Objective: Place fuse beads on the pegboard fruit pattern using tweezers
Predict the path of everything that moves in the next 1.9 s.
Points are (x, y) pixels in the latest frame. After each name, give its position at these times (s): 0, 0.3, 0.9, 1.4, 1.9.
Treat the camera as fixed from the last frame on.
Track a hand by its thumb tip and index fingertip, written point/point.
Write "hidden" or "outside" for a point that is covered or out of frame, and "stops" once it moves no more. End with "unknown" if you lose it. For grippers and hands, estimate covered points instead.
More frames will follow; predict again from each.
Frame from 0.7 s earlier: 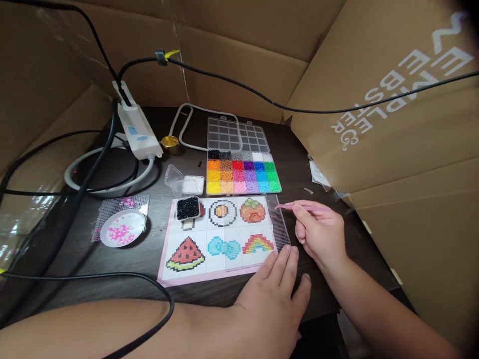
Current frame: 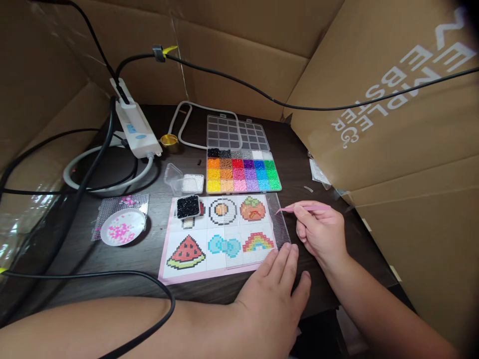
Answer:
pink tweezers: (300, 208) (300, 209) (291, 210) stops
right hand: (294, 205)/(291, 209) (293, 205)/(289, 209) (283, 207)/(277, 210) (277, 209)/(273, 211) (277, 210)/(273, 211)

